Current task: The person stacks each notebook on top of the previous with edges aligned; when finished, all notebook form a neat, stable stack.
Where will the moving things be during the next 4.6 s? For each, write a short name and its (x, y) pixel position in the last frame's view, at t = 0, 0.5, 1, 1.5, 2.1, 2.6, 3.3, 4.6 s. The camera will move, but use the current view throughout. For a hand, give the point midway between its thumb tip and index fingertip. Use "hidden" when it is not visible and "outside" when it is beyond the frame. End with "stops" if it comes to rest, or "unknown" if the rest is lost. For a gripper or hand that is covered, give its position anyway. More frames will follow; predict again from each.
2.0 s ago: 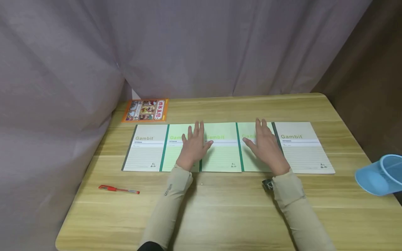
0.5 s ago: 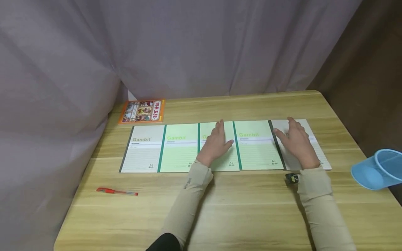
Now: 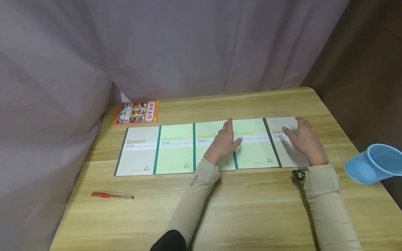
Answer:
left hand: (242, 128) (256, 128) (271, 130) (276, 133) (280, 133) (281, 135) (282, 138) (283, 143)
right hand: (297, 121) (307, 122) (313, 126) (314, 129) (314, 133) (314, 143) (317, 142) (321, 142)

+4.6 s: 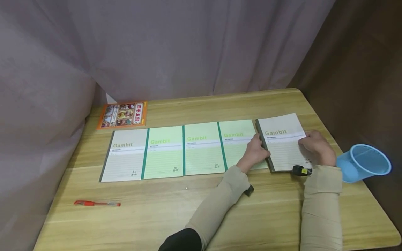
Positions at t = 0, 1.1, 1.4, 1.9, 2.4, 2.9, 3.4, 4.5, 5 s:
gray Gambit notebook: (283, 142) (278, 136) (276, 136) (269, 133) (262, 132) (255, 130) (243, 130) (217, 133) (208, 135)
left hand: (271, 144) (262, 134) (259, 133) (251, 132) (244, 131) (237, 129) (226, 128) (201, 132) (194, 135)
right hand: (306, 143) (301, 137) (300, 135) (295, 130) (286, 128) (280, 127) (267, 128) (241, 131) (232, 134)

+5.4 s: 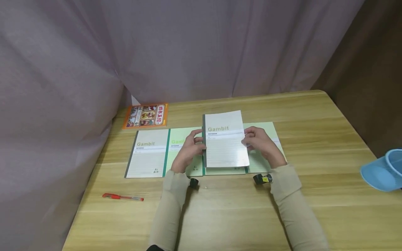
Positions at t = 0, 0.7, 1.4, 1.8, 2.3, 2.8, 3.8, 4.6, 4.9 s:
gray Gambit notebook: (225, 139) (224, 145) (223, 147) stops
left hand: (211, 138) (211, 142) (211, 145) (213, 146) (211, 144) (210, 144) (201, 140) (189, 141) (182, 141)
right hand: (249, 137) (246, 143) (246, 144) (247, 144) (246, 144) (246, 145) (239, 138) (220, 135) (213, 136)

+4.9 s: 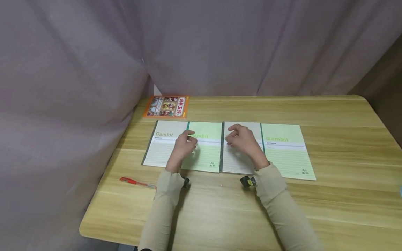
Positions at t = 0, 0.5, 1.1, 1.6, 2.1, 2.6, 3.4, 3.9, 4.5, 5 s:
left hand: (201, 136) (189, 137) (173, 137) (162, 136) (156, 137) (157, 138) stops
right hand: (234, 134) (222, 133) (207, 135) (197, 138) (188, 142) (187, 143) (187, 144) (188, 144) (186, 144) (191, 143)

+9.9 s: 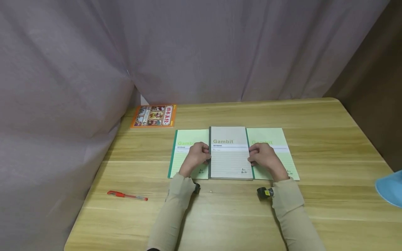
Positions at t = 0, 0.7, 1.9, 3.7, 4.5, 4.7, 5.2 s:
green Gambit notebook: (271, 153) (271, 153) (271, 153) (278, 150) (272, 147) (269, 147) (261, 145)
left hand: (216, 152) (216, 150) (237, 141) (259, 146) (254, 144) (251, 143) (243, 141)
right hand: (254, 155) (255, 153) (279, 143) (300, 147) (295, 144) (293, 144) (285, 144)

